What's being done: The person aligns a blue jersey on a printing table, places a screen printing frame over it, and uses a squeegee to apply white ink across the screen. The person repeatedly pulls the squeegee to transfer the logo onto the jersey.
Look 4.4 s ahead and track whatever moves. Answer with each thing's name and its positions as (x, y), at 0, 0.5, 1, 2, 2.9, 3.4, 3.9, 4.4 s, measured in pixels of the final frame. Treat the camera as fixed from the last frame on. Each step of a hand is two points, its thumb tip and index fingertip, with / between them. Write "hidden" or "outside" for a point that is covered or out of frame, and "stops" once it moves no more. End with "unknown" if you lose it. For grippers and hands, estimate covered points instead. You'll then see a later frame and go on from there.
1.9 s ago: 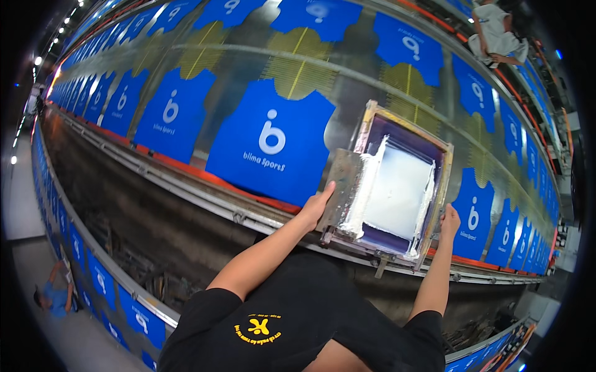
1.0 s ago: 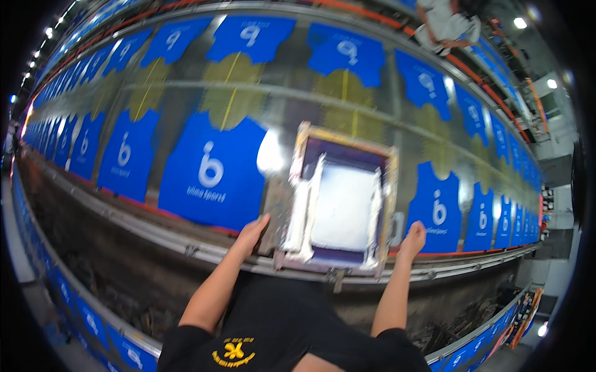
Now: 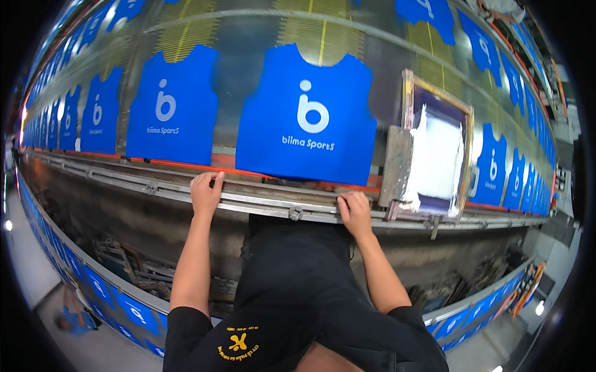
left hand: (222, 174)/(217, 177) (224, 189)/(220, 185) (224, 196)/(218, 193) (218, 195)/(209, 197) (216, 195)/(211, 195) (225, 178)/(222, 178) (229, 169)/(224, 174) (225, 178)/(222, 180)
right hand: (340, 200)/(342, 197) (336, 212)/(339, 201) (337, 214)/(341, 208) (331, 212)/(337, 210) (333, 206)/(336, 204) (338, 194)/(343, 198) (344, 185)/(349, 194) (337, 197)/(341, 199)

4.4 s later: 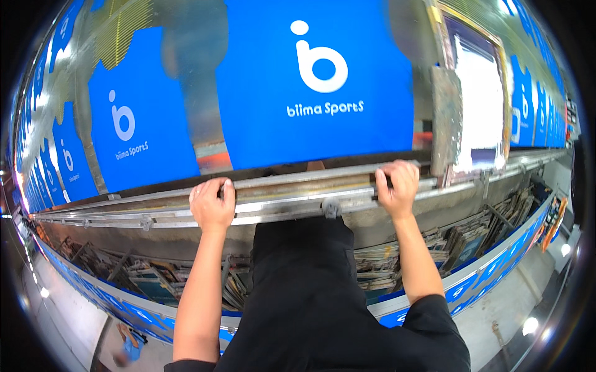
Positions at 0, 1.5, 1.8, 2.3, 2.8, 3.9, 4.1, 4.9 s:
left hand: (227, 183)/(225, 185) (227, 197)/(224, 194) stops
right hand: (378, 171)/(384, 174) (303, 148)/(339, 130) (300, 145)/(335, 129) (298, 145)/(334, 129) (298, 145)/(333, 129) (298, 144)/(332, 129) (298, 145)/(333, 130) (299, 129)/(329, 112)

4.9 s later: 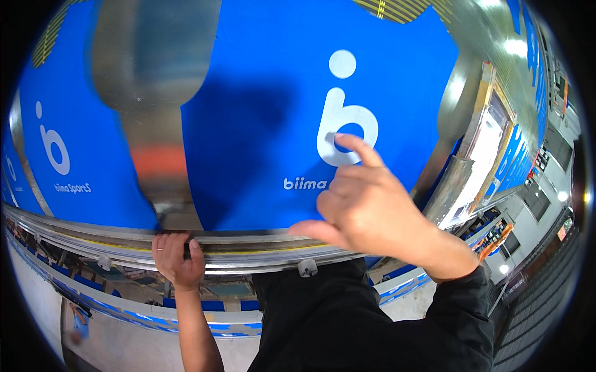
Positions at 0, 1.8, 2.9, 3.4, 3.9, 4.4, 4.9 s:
screen printing frame with white ink: (484, 143) (462, 168) (326, 116) (369, 160) stops
ink-covered metal squeegee: (451, 189) (448, 218) (387, 96) (403, 14) (346, 229) (365, 248) (390, 73)
left hand: (192, 241)/(188, 236) (432, 225)/(417, 208) (332, 132)/(300, 84) (359, 14)/outside (295, 218)/(300, 220) (301, 236)/(307, 229) (348, 71)/(330, 49)
right hand: (304, 226)/(345, 212) (486, 179)/(485, 171) (425, 149)/(433, 136) (451, 58)/(472, 38) (360, 217)/(374, 209) (382, 230)/(397, 221) (406, 100)/(429, 93)

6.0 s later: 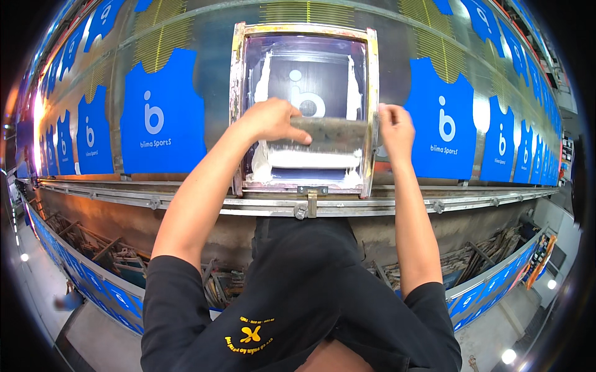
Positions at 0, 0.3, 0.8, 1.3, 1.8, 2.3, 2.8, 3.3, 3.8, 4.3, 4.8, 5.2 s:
screen printing frame with white ink: (306, 112) (307, 110) (307, 108) (306, 105) (385, 109) (451, 137) (449, 139) stops
ink-covered metal squeegee: (321, 136) (325, 63) (318, 113) (317, 194) (310, 142) (392, 145) (427, 147) (475, 139) (482, 116) (473, 118) stops
left hand: (306, 144)/(289, 128) (308, 70)/(293, 57) (291, 123)/(296, 108) (290, 206)/(299, 192) (285, 139)/(294, 133) (383, 137)/(386, 144) (420, 142)/(417, 149) (466, 155)/(452, 144) (482, 141)/(471, 128) (386, 186)/(377, 183) (391, 180)/(382, 177) (388, 180)/(381, 177)
right hand: (381, 107)/(384, 108) (382, 112)/(382, 113) (386, 109)/(385, 110) (385, 105)/(383, 105) (474, 140)/(467, 138) (495, 154)/(490, 152) (483, 135)/(478, 134) (504, 140)/(516, 126) (483, 138)/(480, 128) (470, 138)/(468, 131) stops

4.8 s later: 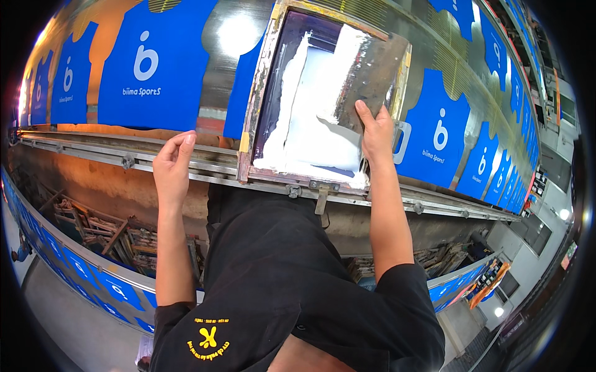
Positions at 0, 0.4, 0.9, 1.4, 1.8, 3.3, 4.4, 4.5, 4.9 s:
ink-covered metal squeegee: (368, 77) (373, 78) (433, 51) (420, 46) (438, 45) (448, 113) (458, 128) (458, 131) (460, 148)
left hand: (190, 137)/(193, 134) (190, 137)/(194, 134) (181, 148)/(186, 145) (172, 163)/(178, 160) (176, 159)/(180, 155) unknown
right hand: (360, 102)/(361, 93) (365, 102)/(368, 94) (426, 64)/(430, 57) (412, 56)/(415, 54) (423, 67)/(427, 64) (428, 128)/(442, 121) (456, 145)/(444, 126) (455, 148)/(444, 131) (458, 169)/(449, 149)

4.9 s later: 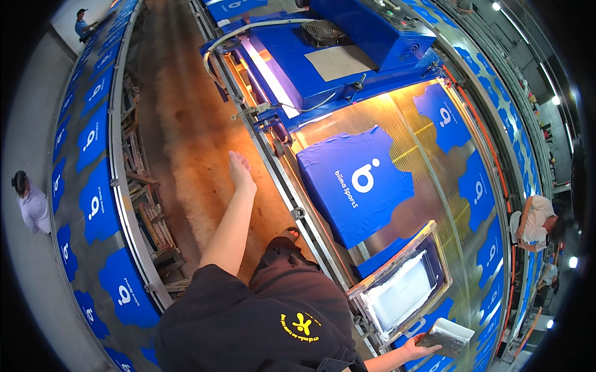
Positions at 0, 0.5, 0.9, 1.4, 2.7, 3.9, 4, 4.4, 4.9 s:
screen printing frame with white ink: (401, 286) (401, 286) (401, 286) (401, 286) (412, 297) (377, 192) (375, 179) (366, 169) (330, 126)
ink-covered metal squeegee: (447, 338) (443, 349) (434, 351) (439, 313) (404, 272) (349, 169) (341, 153) (331, 135) (309, 99)
left hand: (228, 152)/(238, 152) (223, 135)/(233, 134) (229, 135)/(242, 132) (356, 200)/(356, 180) (397, 269)/(383, 276) (330, 157)/(330, 172) (324, 142)/(323, 160) (320, 127)/(305, 146) (301, 89)/(299, 106)
right hand: (442, 346)/(440, 338) (438, 355)/(434, 355) (429, 359)/(424, 355) (430, 330)/(431, 329) (433, 328)/(432, 326) (419, 255)/(417, 254) (419, 242)/(417, 242) (405, 248)/(403, 249) (379, 203)/(381, 208)

